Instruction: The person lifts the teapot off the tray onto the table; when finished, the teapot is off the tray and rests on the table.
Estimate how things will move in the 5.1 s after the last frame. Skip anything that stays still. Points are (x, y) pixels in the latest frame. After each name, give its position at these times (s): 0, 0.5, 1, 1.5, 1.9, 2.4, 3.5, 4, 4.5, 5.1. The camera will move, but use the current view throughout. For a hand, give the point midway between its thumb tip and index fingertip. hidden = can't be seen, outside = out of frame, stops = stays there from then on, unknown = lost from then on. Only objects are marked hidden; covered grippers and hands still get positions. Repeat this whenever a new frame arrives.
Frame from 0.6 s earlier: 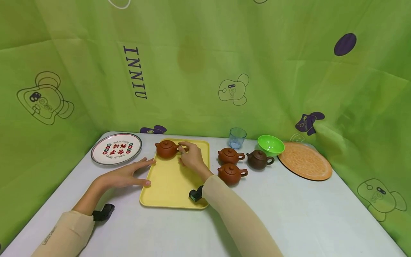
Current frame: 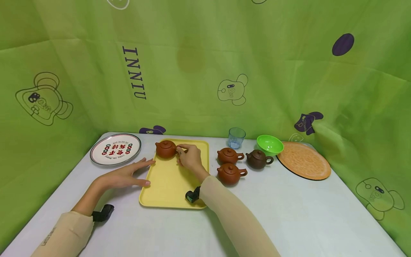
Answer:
reddish-brown clay teapot: (166, 149) (166, 150) (166, 150) (172, 148) (187, 147) (208, 151) (248, 159) (257, 164) (262, 170) (261, 175)
right hand: (176, 147) (176, 148) (177, 147) (185, 144) (200, 143) (224, 147) (265, 156) (274, 161) (279, 167) (277, 172)

